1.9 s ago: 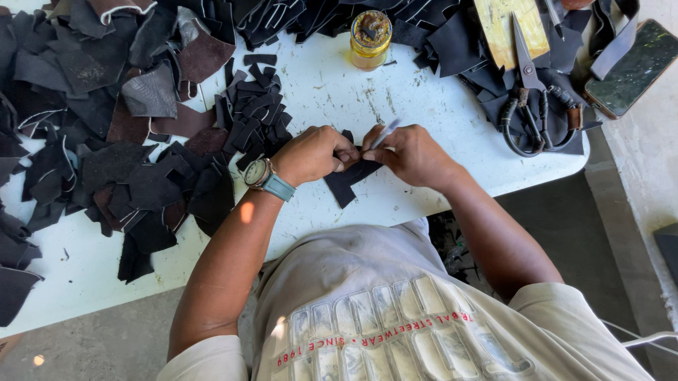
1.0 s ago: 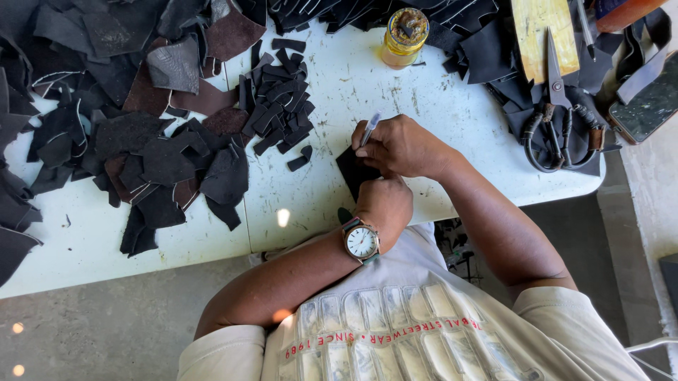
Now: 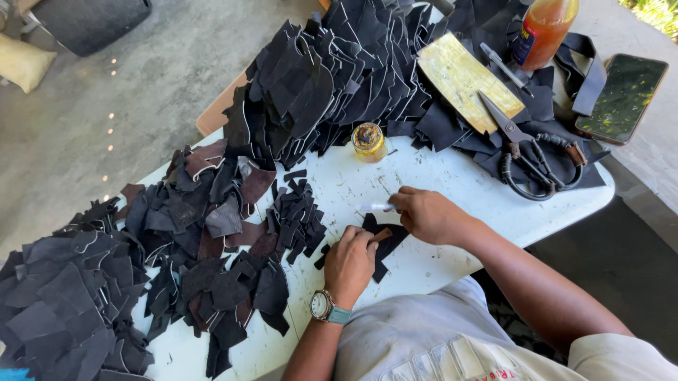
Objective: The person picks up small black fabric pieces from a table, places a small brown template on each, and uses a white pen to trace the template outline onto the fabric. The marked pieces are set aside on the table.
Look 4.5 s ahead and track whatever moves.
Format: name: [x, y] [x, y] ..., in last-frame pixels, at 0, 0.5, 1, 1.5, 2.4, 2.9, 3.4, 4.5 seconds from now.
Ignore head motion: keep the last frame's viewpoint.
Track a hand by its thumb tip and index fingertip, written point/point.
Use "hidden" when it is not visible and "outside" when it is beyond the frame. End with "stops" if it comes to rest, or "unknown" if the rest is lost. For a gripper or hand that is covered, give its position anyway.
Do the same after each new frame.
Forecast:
white pen: [383, 207] [416, 171] [413, 169] [377, 224] [418, 187] [416, 188] [416, 190] [428, 180]
small brown template: [381, 235] [358, 220] [356, 224] [372, 235] [402, 191] [401, 190] [402, 189] [411, 181]
notched black fabric piece: [381, 241] [384, 205] [391, 202] [360, 163] stops
small black fabric piece with glossy back: [224, 219] [224, 219] [224, 219] [224, 219] [224, 219] [222, 180] [230, 204] [346, 220]
left hand: [377, 243]/[372, 237] [354, 230]/[348, 228] [354, 232]/[348, 231] [367, 240]/[366, 241] [377, 251]/[373, 241] [227, 186]/[207, 179] [235, 206]/[228, 198] [353, 224]/[345, 212]
right hand: [402, 218]/[387, 208] [404, 204]/[399, 189] [406, 195]/[405, 193] [382, 236]/[380, 223] [418, 198]/[421, 184] [418, 196]/[417, 182] [419, 197]/[421, 183] [422, 185]/[428, 175]

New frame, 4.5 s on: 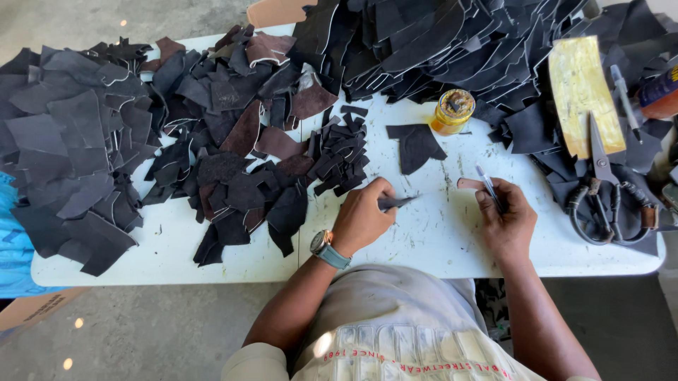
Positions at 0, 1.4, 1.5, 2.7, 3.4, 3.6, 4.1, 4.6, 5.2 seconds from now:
white pen: [489, 189] [483, 188] [482, 188] [428, 194] [429, 203] [431, 201] [429, 202] [474, 174] [396, 200]
small brown template: [470, 184] [470, 184] [468, 184] [409, 217] [410, 216] [409, 216] [408, 217] [414, 219] hidden
small black fabric piece with glossy back: [395, 201] [411, 236] [416, 236] [408, 204] [410, 206] [410, 205] [409, 206] [410, 207] [390, 214]
left hand: [395, 207]/[391, 192] [408, 220]/[400, 195] [414, 226]/[416, 192] [398, 225]/[396, 205] [396, 223]/[395, 192] [387, 213]/[392, 193] [390, 216]/[395, 195] [394, 234]/[404, 216] [414, 268]/[412, 235]
right hand: [481, 193]/[491, 184] [478, 194]/[488, 185] [478, 195]/[488, 186] [434, 218]/[433, 202] [434, 223]/[438, 213] [433, 217]/[440, 210] [429, 219]/[439, 208] [462, 185]/[448, 185] [389, 219]/[392, 214]

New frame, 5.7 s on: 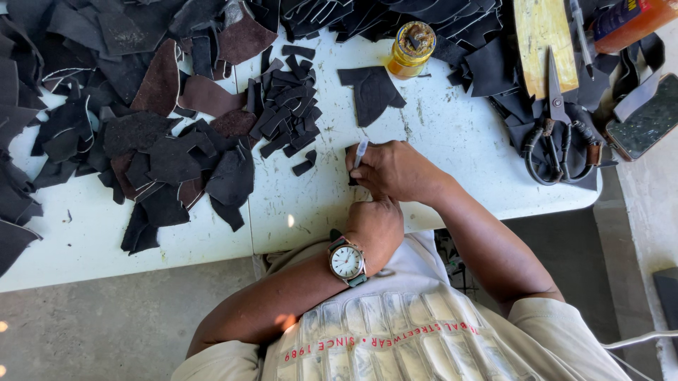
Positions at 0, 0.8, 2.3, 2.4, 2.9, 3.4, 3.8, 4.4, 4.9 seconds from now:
white pen: [359, 157] [367, 146] [412, 155] [411, 153] [411, 161] [402, 165] [412, 158] [401, 166] [421, 154]
small brown template: hidden [368, 175] [385, 171] [383, 172] [376, 173] stops
small black fabric piece with glossy back: [353, 171] [355, 163] [374, 152] [373, 154] [376, 157] [375, 153] [375, 157] stops
left hand: [383, 225]/[381, 210] [387, 209]/[380, 174] [370, 178]/[381, 173] [368, 179]/[384, 173] [362, 172]/[382, 172] [366, 174]/[381, 167] [362, 172]/[382, 167] [367, 174]/[382, 167] [363, 171]/[383, 171]
right hand: [354, 177]/[357, 169] [367, 168]/[372, 156] [401, 169]/[401, 163] [401, 167]/[401, 161] [397, 177]/[398, 169] [378, 180]/[377, 174] [396, 175]/[396, 169] [383, 179]/[381, 172] [402, 172]/[404, 165]

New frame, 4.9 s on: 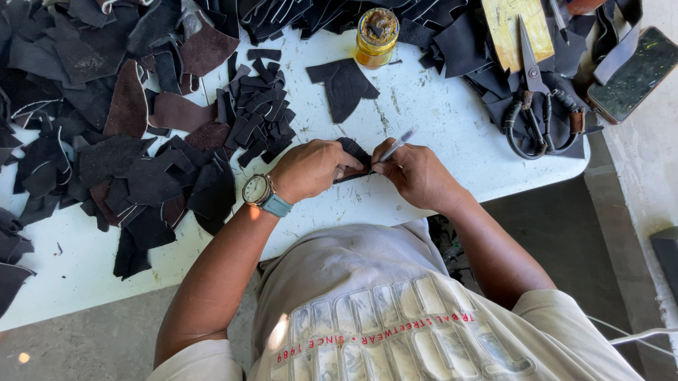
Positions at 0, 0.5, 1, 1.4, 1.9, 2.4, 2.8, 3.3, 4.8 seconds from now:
white pen: [393, 148] [390, 135] [335, 154] [329, 152] [349, 137] [382, 138] [336, 166] [335, 159] [355, 134]
small brown template: [353, 170] hidden hidden hidden [346, 171] [333, 166] [321, 162] [305, 156] [306, 181]
small black fabric piece with glossy back: [354, 157] [356, 158] [332, 161] [330, 170] [331, 160] [341, 148] [353, 170] [353, 178] [361, 168]
left hand: [339, 171]/[360, 169] [336, 171]/[361, 169] [370, 217]/[365, 210] [366, 217]/[362, 204] [361, 203]/[356, 168] [352, 190]/[352, 163] [357, 192]/[353, 187] [313, 176]/[308, 169] [302, 190]/[296, 167]
right hand: [377, 168]/[378, 161] [374, 155]/[375, 150] [333, 178]/[331, 173] [329, 175]/[332, 167] [345, 161]/[344, 155] [377, 160]/[375, 152] [366, 177]/[348, 156] [352, 158]/[348, 141] [363, 144]/[350, 125]

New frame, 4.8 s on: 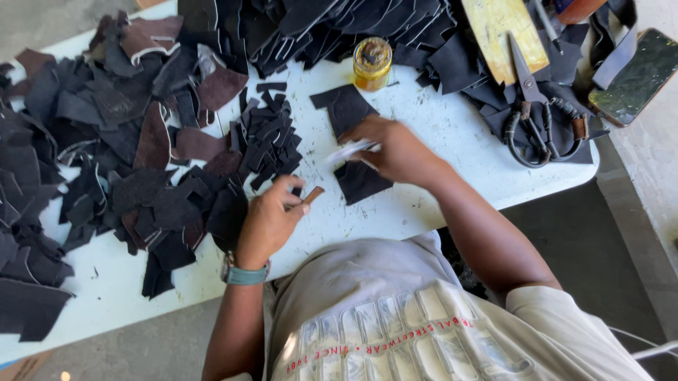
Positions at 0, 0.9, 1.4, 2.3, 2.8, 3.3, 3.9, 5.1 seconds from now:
white pen: [353, 150] [354, 156] [371, 169] [367, 179] [345, 185] [375, 211] [441, 170] [385, 173]
small brown template: [311, 197] [333, 188] [356, 181] [341, 165] [340, 167] [316, 174] [356, 189] [349, 187]
small black fabric piece with glossy back: [361, 181] [347, 172] [357, 183] [346, 177] [345, 198] [354, 181] [360, 195] [353, 190]
left hand: [308, 205]/[302, 184] [328, 198]/[328, 192] [349, 183]/[345, 180] [330, 174]/[323, 165] [332, 175]/[329, 169] [305, 180]/[306, 174] [344, 189]/[343, 190] [340, 191]/[335, 185]
right hand: [361, 158]/[347, 142] [361, 166]/[375, 157] [387, 178]/[389, 171] [385, 182]/[373, 175] [371, 182]/[354, 179] [379, 211]/[368, 188] [408, 160]/[408, 155] [364, 185]/[367, 161]

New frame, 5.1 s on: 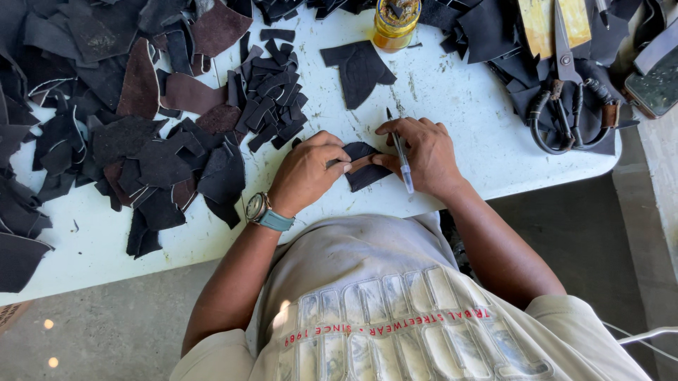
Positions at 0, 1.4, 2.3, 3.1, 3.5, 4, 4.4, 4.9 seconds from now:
white pen: [400, 151] [348, 145] [352, 140] [360, 129] [364, 130] [387, 117] [391, 124] [386, 124]
small black fabric piece with glossy back: [364, 167] [345, 174] [343, 169] [343, 167] [343, 165] [361, 159] stops
left hand: [350, 167]/[345, 159] [386, 198]/[386, 186] [390, 196]/[394, 185] [384, 192]/[389, 166] [383, 193]/[389, 162] [365, 186]/[366, 165] [359, 181]/[365, 157] [357, 179]/[364, 160]
right hand: [376, 162]/[382, 136] [341, 170]/[341, 162] [342, 161]/[343, 156] [344, 160]/[346, 155] [354, 157]/[354, 150] [377, 145]/[379, 137] [382, 148]/[382, 142] [378, 152]/[381, 145]

